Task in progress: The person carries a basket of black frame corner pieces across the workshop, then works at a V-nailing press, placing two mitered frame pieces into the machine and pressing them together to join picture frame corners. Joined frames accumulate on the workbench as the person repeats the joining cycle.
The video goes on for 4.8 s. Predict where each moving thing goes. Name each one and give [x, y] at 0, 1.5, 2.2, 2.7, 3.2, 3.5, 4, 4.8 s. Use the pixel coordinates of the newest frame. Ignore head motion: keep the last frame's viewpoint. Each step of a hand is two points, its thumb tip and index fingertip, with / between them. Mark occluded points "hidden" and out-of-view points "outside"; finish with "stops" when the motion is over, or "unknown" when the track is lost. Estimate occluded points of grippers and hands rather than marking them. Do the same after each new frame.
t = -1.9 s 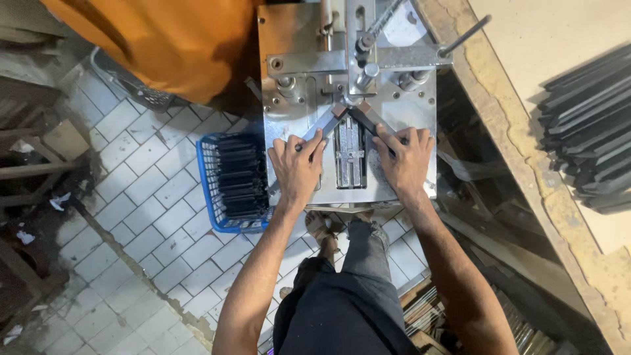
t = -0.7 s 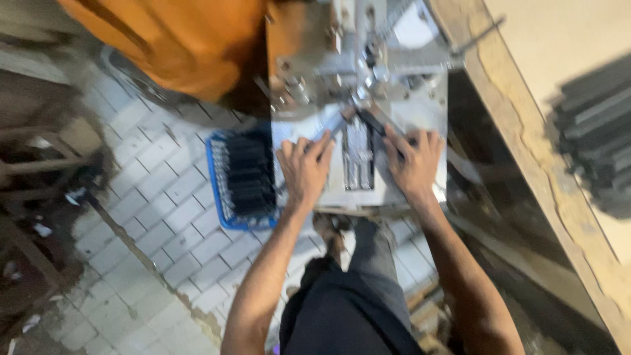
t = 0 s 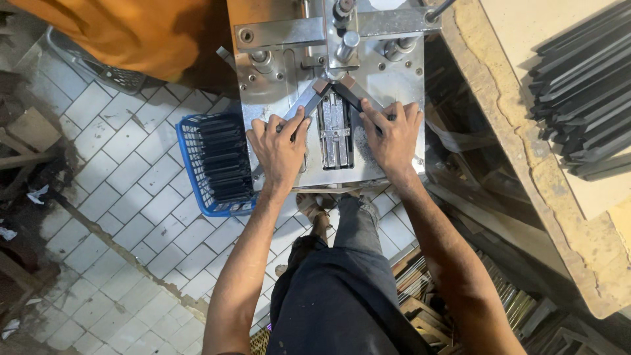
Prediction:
long black frame strip: [299, 117] [309, 134] [350, 196] [384, 181] [298, 179] [294, 132] [300, 113] [300, 120]
short black frame strip: [354, 101] [349, 114] [331, 243] [328, 232] [326, 220] [302, 190] [315, 172] [316, 179]
black L-shaped frame half: hidden outside outside outside outside [424, 164] [395, 129] [388, 129]
left hand: [308, 124]/[303, 111] [309, 152]/[296, 136] [337, 200]/[337, 186] [378, 188]/[377, 168] [301, 182]/[294, 165] [288, 151]/[291, 131] [305, 115]/[301, 101] [308, 121]/[302, 110]
right hand: [363, 117]/[363, 101] [363, 132]/[371, 117] [507, 199]/[536, 185] outside outside [426, 163]/[426, 139] [370, 122]/[368, 108] [358, 118]/[360, 102]

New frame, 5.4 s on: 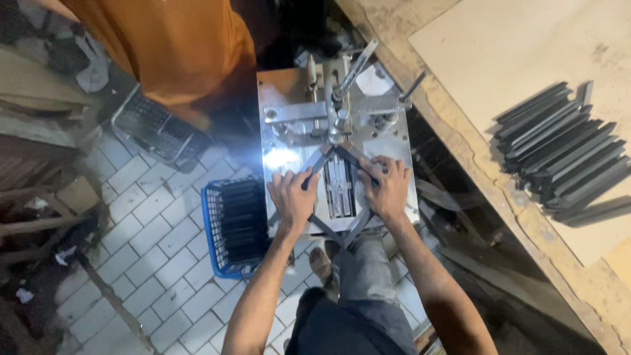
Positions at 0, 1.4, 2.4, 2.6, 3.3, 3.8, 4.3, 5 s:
long black frame strip: [312, 174] [309, 185] [364, 220] [365, 219] [361, 224] [354, 220] [425, 220] outside
short black frame strip: [326, 230] [332, 233] [355, 168] [354, 162] [357, 171] [356, 148] [392, 178] outside
black L-shaped frame half: [380, 187] [294, 217] [292, 201] [290, 201] [296, 203] [289, 192] [342, 256] outside
left hand: [318, 176]/[310, 171] [305, 212]/[295, 197] [315, 180]/[310, 171] [315, 177]/[309, 168] [316, 181]/[311, 173] [314, 199]/[280, 193] [354, 237]/[351, 228] [576, 210]/[587, 189]
right hand: [360, 175]/[362, 162] [374, 200]/[393, 200] [356, 175]/[359, 161] [356, 172]/[361, 159] [359, 176]/[362, 163] [362, 175]/[369, 155] [386, 266]/[381, 246] [623, 224]/outside

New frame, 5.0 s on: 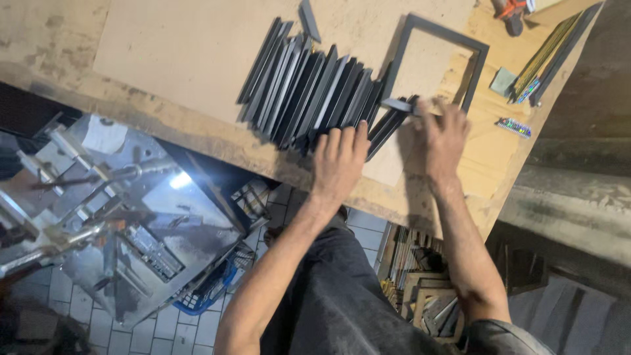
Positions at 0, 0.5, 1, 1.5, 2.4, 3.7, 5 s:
long black frame strip: [386, 133] [359, 168] [238, 229] [133, 282] [124, 269] [121, 263] [123, 263]
short black frame strip: hidden [376, 163] [275, 200] [171, 239] [187, 226] [170, 221] [196, 218]
left hand: [362, 146]/[358, 124] [345, 153]/[346, 135] [252, 276]/[252, 263] [149, 282]/[134, 267] [136, 254]/[129, 254] [140, 259]/[125, 257] [144, 262]/[125, 260]
right hand: [413, 127]/[411, 106] [393, 161]/[385, 153] [267, 261]/[265, 268] [185, 245]/[167, 228] [205, 236]/[193, 220] [195, 225]/[168, 226] [208, 223]/[196, 217]

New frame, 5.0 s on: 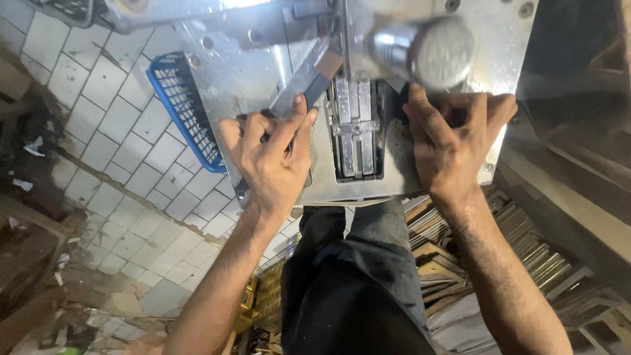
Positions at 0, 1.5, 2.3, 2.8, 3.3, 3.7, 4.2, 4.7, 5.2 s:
long black frame strip: [304, 104] [372, 259] outside outside outside outside outside stops
short black frame strip: [404, 91] [460, 263] outside outside outside outside outside outside outside
long black frame strip: hidden hidden hidden hidden hidden hidden hidden outside [337, 233]
short black frame strip: hidden hidden hidden hidden hidden hidden hidden outside [576, 148]
left hand: [314, 116]/[306, 99] [349, 238]/[334, 234] outside outside outside outside outside outside [350, 224]/[329, 197]
right hand: [413, 110]/[412, 90] [447, 220]/[474, 218] outside outside outside outside outside outside [547, 186]/[563, 160]

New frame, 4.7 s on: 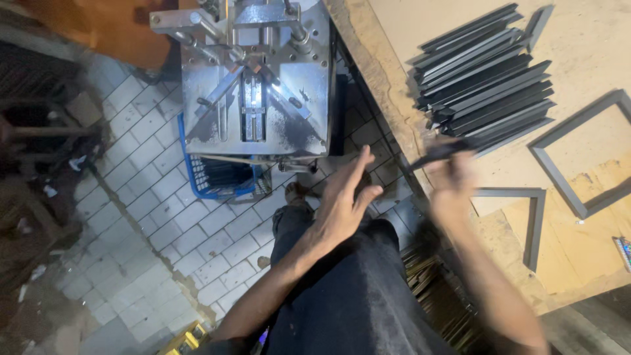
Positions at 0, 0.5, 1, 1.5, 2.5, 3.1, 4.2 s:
long black frame strip: [439, 155] [230, 170] [250, 110] [244, 105] [243, 106] [247, 110] [284, 166]
short black frame strip: [456, 148] [364, 141] [292, 106] [287, 98] [288, 97] [294, 106] [323, 170]
left hand: [373, 187]/[365, 157] [237, 163]/[230, 146] [242, 127]/[239, 119] [247, 115]/[241, 103] [248, 112]/[243, 102] [251, 117]/[247, 107] [291, 185]/[275, 169]
right hand: [425, 161]/[426, 152] [353, 163]/[364, 151] [306, 129]/[299, 113] [300, 117]/[292, 103] [301, 115]/[296, 102] [303, 117]/[299, 105] [343, 186]/[352, 182]

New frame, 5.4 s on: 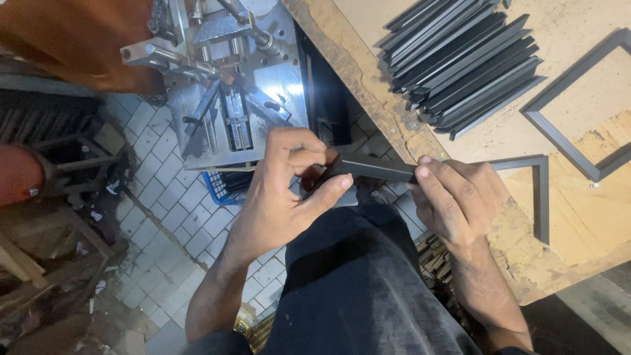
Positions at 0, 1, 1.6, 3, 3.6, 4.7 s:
long black frame strip: [508, 164] [508, 164] [497, 172] [277, 166] [275, 167] [281, 158]
short black frame strip: [541, 200] [541, 200] hidden [280, 105] [277, 106] [268, 96]
long black frame strip: [320, 173] [328, 139] [279, 160] [222, 122] [227, 122] [231, 109]
short black frame strip: [380, 171] [370, 159] [265, 222] [235, 170] [240, 172] [246, 164]
left hand: [347, 182]/[327, 148] [353, 172]/[344, 135] [268, 175]/[263, 154] [233, 121]/[225, 111] [237, 122]/[224, 111] [239, 113]/[228, 105]
right hand: [405, 172]/[420, 166] [392, 175]/[397, 167] [512, 179]/[513, 161] [279, 114]/[274, 103] [273, 112]/[274, 102] [276, 107]/[272, 90]

